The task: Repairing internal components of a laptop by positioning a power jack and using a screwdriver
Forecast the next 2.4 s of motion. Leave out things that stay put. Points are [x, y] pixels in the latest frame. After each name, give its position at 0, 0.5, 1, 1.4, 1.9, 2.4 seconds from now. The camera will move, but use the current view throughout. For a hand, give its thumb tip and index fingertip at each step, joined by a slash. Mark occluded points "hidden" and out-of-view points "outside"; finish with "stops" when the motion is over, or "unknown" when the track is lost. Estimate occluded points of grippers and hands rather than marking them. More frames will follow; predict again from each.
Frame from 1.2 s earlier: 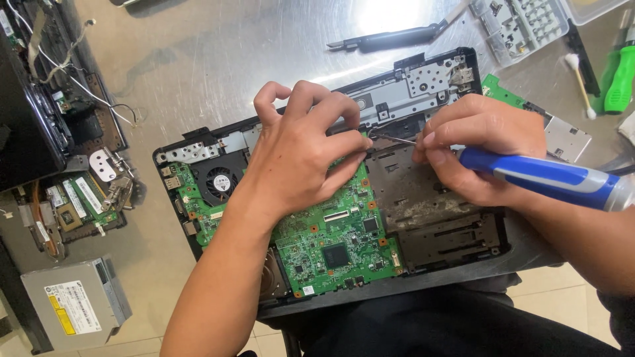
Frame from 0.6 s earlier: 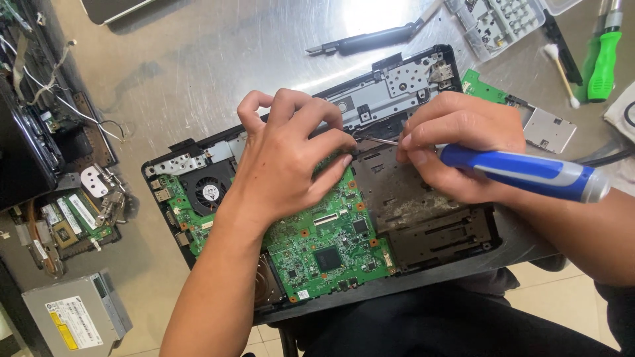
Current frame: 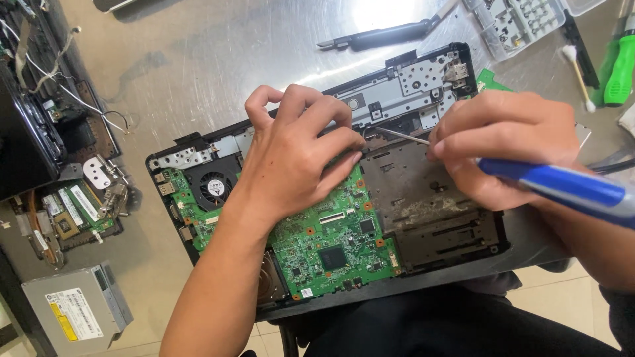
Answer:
blue and grey screwdriver: [526, 176] [475, 227] [468, 227] [448, 235] [440, 235] [455, 216]
left hand: [356, 149]/[352, 146] [355, 142]/[347, 145] [354, 141]/[344, 148] [355, 140]/[344, 147] [353, 140]/[350, 142] [345, 143]/[340, 139]
right hand: [445, 157]/[437, 154] [399, 192]/[413, 192] [400, 202]/[411, 196] [407, 208]/[422, 204] [412, 217]/[408, 207] [396, 187]/[403, 179]

